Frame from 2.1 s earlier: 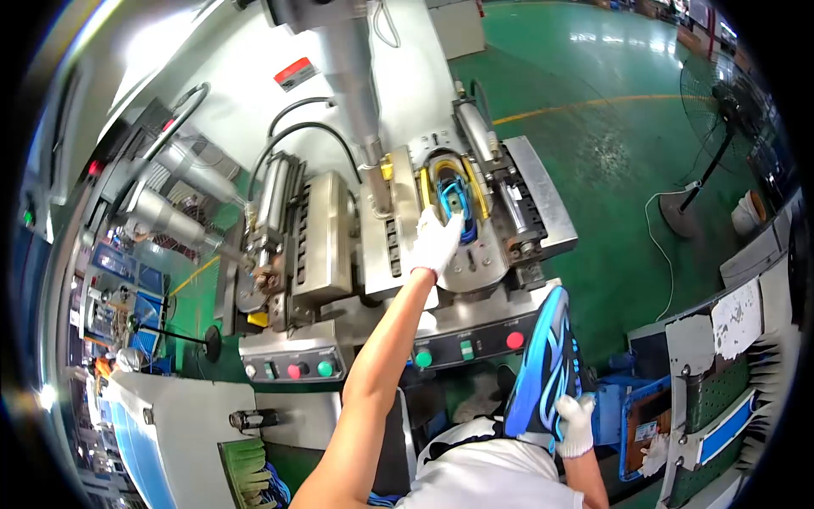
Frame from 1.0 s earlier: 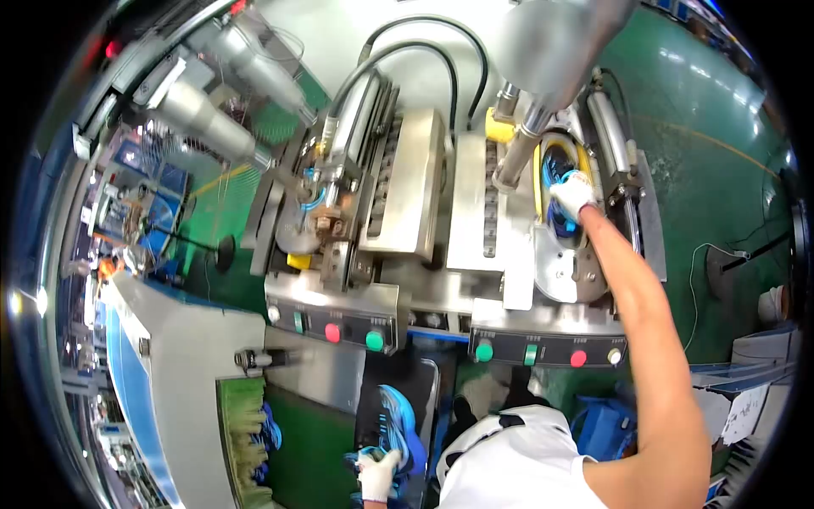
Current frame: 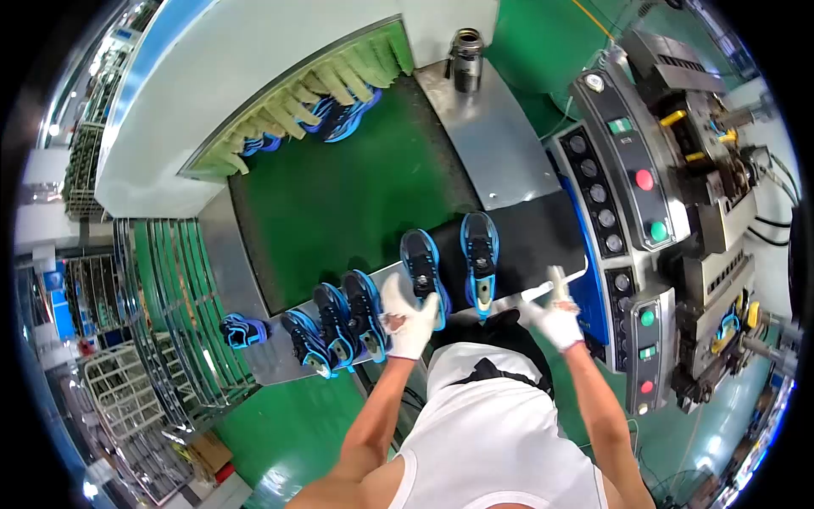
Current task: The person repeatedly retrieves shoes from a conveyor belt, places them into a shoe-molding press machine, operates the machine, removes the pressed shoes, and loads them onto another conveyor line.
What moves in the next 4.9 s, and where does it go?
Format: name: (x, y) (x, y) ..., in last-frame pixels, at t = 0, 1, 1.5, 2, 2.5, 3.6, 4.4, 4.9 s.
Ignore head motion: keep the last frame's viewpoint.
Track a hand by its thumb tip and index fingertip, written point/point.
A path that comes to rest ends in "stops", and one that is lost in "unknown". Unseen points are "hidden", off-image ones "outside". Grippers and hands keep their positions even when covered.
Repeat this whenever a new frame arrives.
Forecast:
black and blue sneaker: (480, 260) (587, 463) outside outside hidden hidden hidden hidden
black and blue sneaker: (422, 274) (602, 426) outside outside outside outside outside hidden
black and blue sneaker: (721, 132) (721, 132) (721, 132) (721, 132) (721, 132) (721, 132) (721, 132) (708, 143)
black and blue sneaker: (351, 115) (351, 115) (351, 115) (351, 115) (351, 115) (375, 115) (611, 275) (723, 301)
left hand: (433, 296)/(399, 275) (581, 433)/(608, 415) outside (581, 487)/(585, 482) (448, 243)/(439, 238) (386, 111)/(371, 100) (689, 204)/(703, 163) (719, 153)/(715, 122)
right hand: (524, 306)/(556, 270) (568, 454)/(563, 454) outside outside (576, 363)/(584, 347) (562, 328)/(575, 324) (659, 295)/(637, 265) (741, 335)/(735, 304)

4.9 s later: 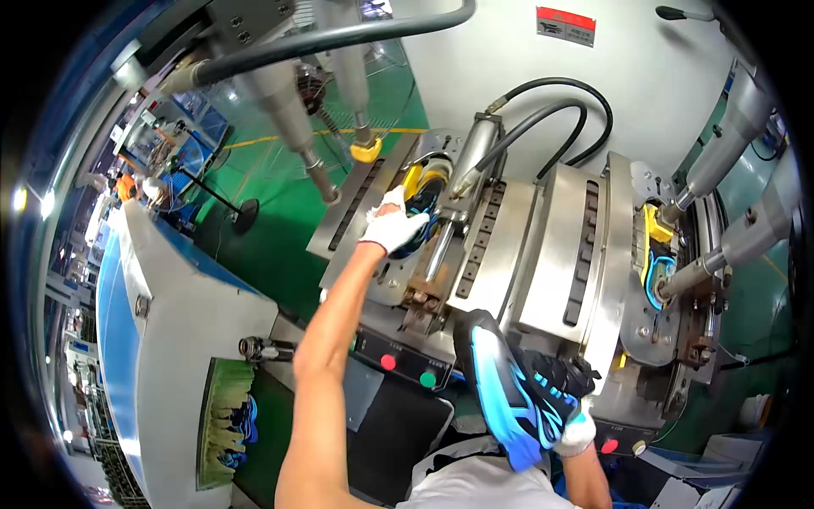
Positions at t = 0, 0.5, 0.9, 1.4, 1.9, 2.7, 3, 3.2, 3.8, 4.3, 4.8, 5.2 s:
black and blue sneaker: (659, 274) (659, 274) (659, 274) (659, 274) (659, 274) (659, 274) (659, 274) (659, 274) (659, 274) (659, 274) (659, 274) (641, 312)
black and blue sneaker: (417, 216) (378, 216) (326, 405) (358, 478) (360, 479) (344, 483) (348, 495) (357, 498) stops
black and blue sneaker: (519, 388) (478, 334) (388, 212) (397, 203) (420, 209) (426, 202) stops
black and blue sneaker: (232, 458) (232, 458) (232, 458) (232, 458) (232, 458) (232, 458) (232, 458) (232, 458) (245, 452) (306, 465) (528, 486) (619, 473)
left hand: (424, 219)/(400, 190) (367, 218)/(342, 198) (316, 419)/(294, 412) (356, 481)/(341, 484) (359, 479)/(347, 482) (343, 499)/(329, 499) (338, 506)/(322, 507) (290, 496)/(278, 495) (236, 455)/(234, 452) (296, 471)/(291, 468) (560, 472)/(573, 457) (643, 320)/(628, 292)
right hand: (563, 411)/(541, 372) (515, 370)/(508, 339) (402, 200)/(403, 196) (401, 192)/(415, 185) (416, 205)/(425, 201) (377, 372)/(371, 335) (432, 382)/(429, 350) (407, 404)/(399, 371) (465, 474)/(485, 455) (353, 492)/(355, 465) (528, 496)/(532, 472) (605, 500)/(612, 492)

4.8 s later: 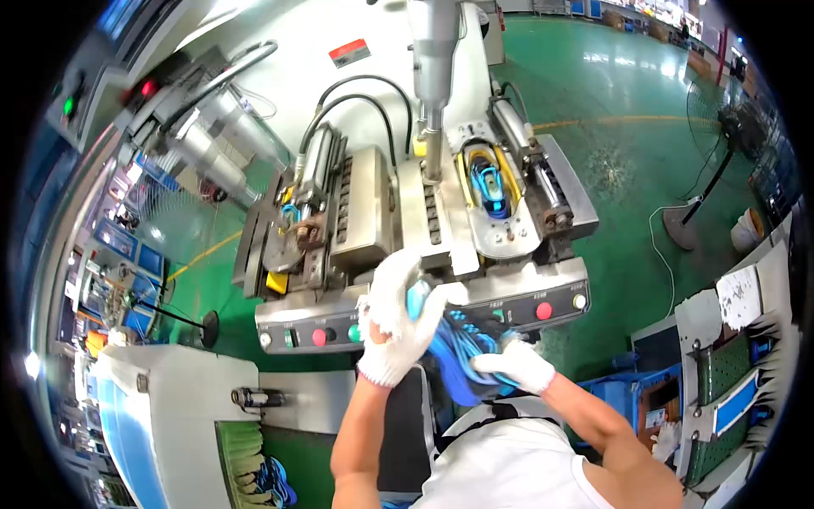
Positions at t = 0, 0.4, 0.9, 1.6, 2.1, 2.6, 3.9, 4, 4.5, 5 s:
black and blue sneaker: (487, 186) (493, 180) (483, 189) (392, 461) (381, 466) (374, 467) (728, 465) (735, 455) (740, 460) hidden
black and blue sneaker: outside outside outside outside outside outside (750, 380) (757, 372) (749, 389) hidden
black and blue sneaker: (455, 346) (601, 303) (566, 236) (484, 179) (477, 167) stops
left hand: (439, 290)/(421, 257) (505, 181)/(476, 174) (475, 204)/(456, 195) (392, 461)/(375, 476) (397, 481)/(383, 488) outside (743, 397)/(754, 371) (750, 392)/(759, 367) (462, 426)/(455, 417) (316, 505)/(311, 504)
right hand: (475, 365)/(472, 346) (605, 338)/(609, 328) (575, 268)/(577, 262) (475, 181)/(488, 179) (469, 324)/(441, 309) (387, 479)/(379, 452) unknown

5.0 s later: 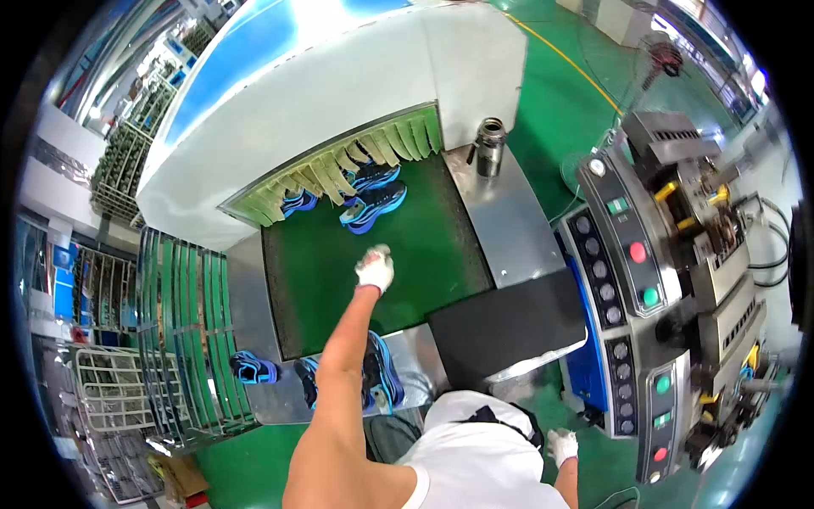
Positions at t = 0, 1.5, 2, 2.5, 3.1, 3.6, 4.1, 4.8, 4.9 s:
black and blue sneaker: (736, 217) (736, 217) (709, 194) (705, 186) (507, 278) (447, 322) (409, 343) (417, 368) (417, 368)
black and blue sneaker: (373, 206) (630, 320) (707, 341) (708, 325) (675, 199) (682, 193) (695, 182) stops
left hand: (390, 259)/(386, 250) (653, 254)/(664, 227) (694, 201)/(702, 186) (710, 184)/(711, 168) (520, 283)/(505, 260) (464, 335)/(443, 326) (413, 352)/(394, 340) (289, 198)/(281, 196) (291, 210)/(284, 207)
right hand: (551, 434)/(556, 432) (684, 345)/(672, 313) (748, 358)/(737, 324) (713, 344)/(712, 344) (675, 189)/(679, 190) (681, 175)/(677, 179) (610, 299)/(633, 265) (561, 381)/(585, 370) (543, 376)/(566, 365)

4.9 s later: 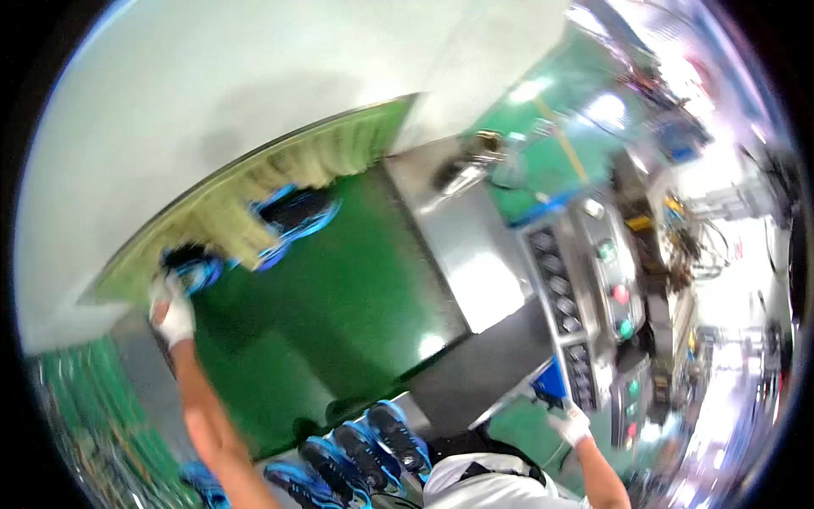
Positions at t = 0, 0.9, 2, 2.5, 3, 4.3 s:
black and blue sneaker: (399, 439) hidden hidden hidden hidden (596, 423)
black and blue sneaker: (703, 360) (703, 360) (697, 380) (626, 395) (503, 401) (587, 431)
black and blue sneaker: (191, 267) (644, 420) (671, 420) (686, 386) (698, 350) (698, 350)
left hand: (177, 279)/(165, 272) (680, 412)/(696, 398) (690, 372)/(693, 353) unknown
right hand: (547, 420)/(560, 400) (645, 426)/(644, 408) (683, 432)/(682, 428) unknown

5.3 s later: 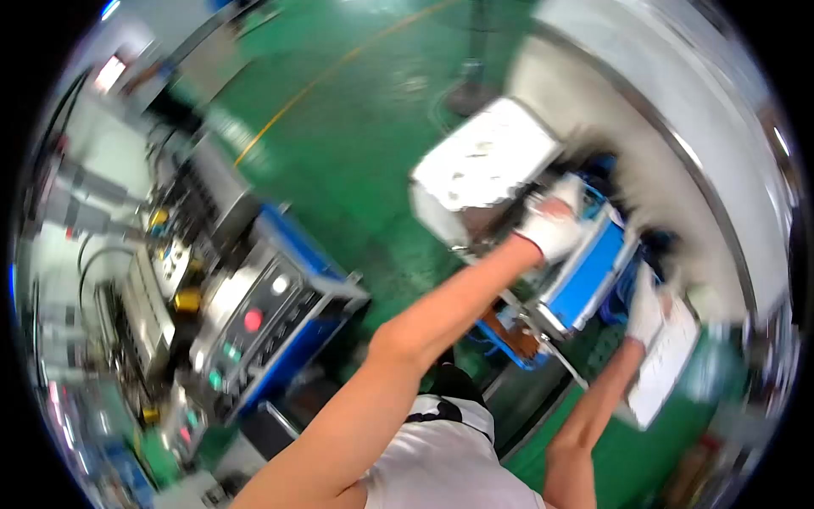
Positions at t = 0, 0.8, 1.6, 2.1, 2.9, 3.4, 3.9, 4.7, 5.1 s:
black and blue sneaker: (579, 204) hidden hidden (217, 483) hidden hidden hidden hidden hidden
black and blue sneaker: (136, 337) (136, 337) (136, 337) (136, 337) (153, 358) (150, 354) (234, 474) (300, 471) (349, 505)
black and blue sneaker: outside outside outside (244, 489) (175, 372) (171, 368) (134, 381) (147, 350) (145, 420)
left hand: (590, 222)/(576, 188) outside outside (217, 501)/(209, 490) (143, 380)/(133, 372) (121, 369)/(115, 368) (220, 484)/(214, 490) (287, 478)/(286, 487) outside
right hand: (647, 269)/(675, 266) (306, 401)/(298, 386) (282, 454)/(283, 441) (227, 462)/(236, 472) (172, 375)/(177, 376) (176, 380)/(178, 365) (132, 380)/(132, 376) (141, 355)/(147, 355) (210, 433)/(186, 428)

